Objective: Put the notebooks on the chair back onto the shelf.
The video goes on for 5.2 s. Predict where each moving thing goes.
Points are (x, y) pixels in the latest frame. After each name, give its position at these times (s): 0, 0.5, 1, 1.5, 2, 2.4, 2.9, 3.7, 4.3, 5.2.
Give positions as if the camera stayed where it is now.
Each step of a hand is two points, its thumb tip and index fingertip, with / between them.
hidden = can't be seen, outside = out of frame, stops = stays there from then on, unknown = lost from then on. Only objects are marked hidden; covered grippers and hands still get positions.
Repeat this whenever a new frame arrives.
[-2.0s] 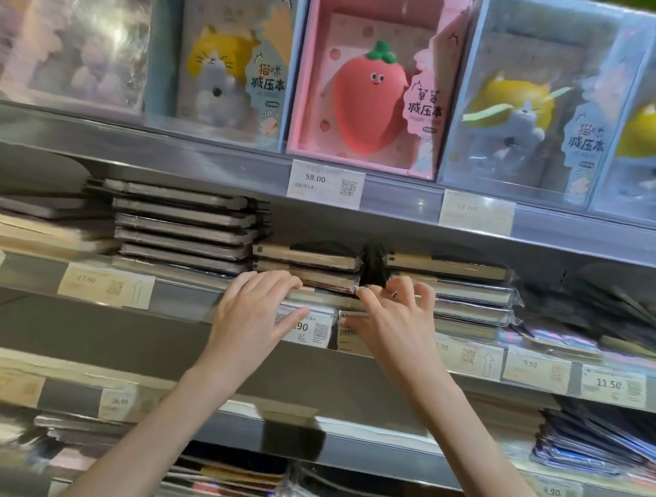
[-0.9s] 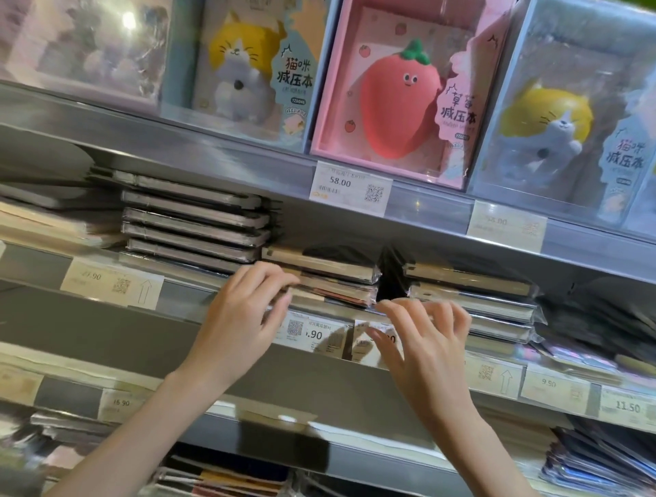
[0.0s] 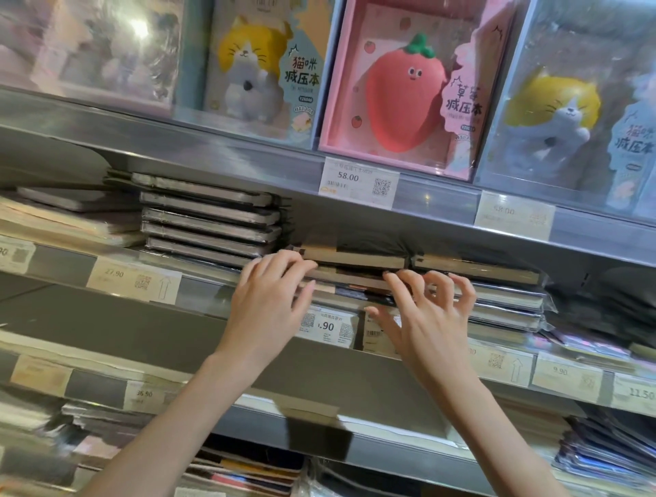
short stack of wrapped black-and-tan notebooks: (343, 277) (347, 282) (352, 281) (356, 281) (361, 283) (365, 284) (364, 283) (333, 273) stops
left hand: (313, 280)/(314, 266) (318, 293)/(311, 265) (316, 271)/(315, 239) (322, 273)/(321, 250) (338, 287)/(326, 253) (340, 282)/(325, 249) (321, 283)/(310, 243) (141, 266)/(135, 253) (170, 263)/(153, 235) (163, 265)/(149, 253)
right hand: (374, 302)/(397, 275) (363, 303)/(394, 282) (385, 301)/(412, 256) (396, 296)/(434, 242) (416, 295)/(445, 259) (435, 288)/(449, 255) (420, 289)/(430, 254) (254, 310)/(262, 290) (230, 283)/(247, 249) (238, 302)/(248, 277)

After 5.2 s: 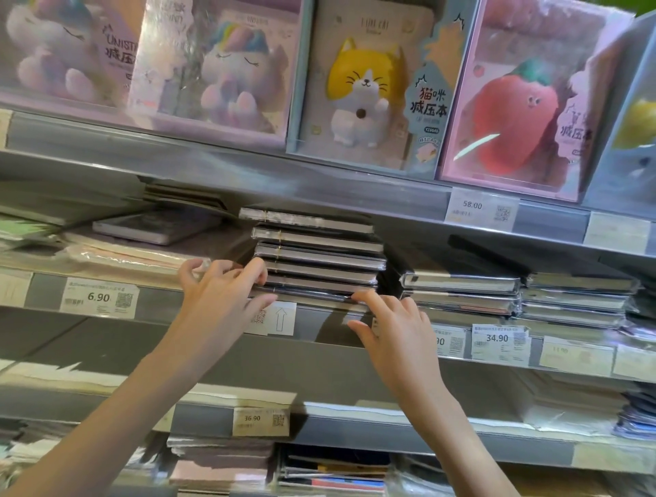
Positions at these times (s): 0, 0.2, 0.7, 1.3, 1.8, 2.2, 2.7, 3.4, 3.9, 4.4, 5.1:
left hand: (274, 297)/(259, 287) (278, 290)/(260, 281) (279, 286)/(258, 277) (279, 283)/(258, 275) (279, 254)/(251, 262) (280, 250)/(250, 260) (272, 256)/(233, 222) (284, 250)/(247, 197) (284, 240)/(254, 198) (283, 242)/(262, 197) (283, 257)/(259, 209)
right hand: (347, 326)/(355, 300) (350, 302)/(366, 279) (355, 318)/(364, 296) (355, 307)/(362, 281) (386, 279)/(395, 257) (382, 274)/(405, 249) (334, 270)/(350, 225) (339, 266)/(358, 223) (387, 256)/(387, 248) (383, 260)/(388, 251) (376, 262)/(389, 232)

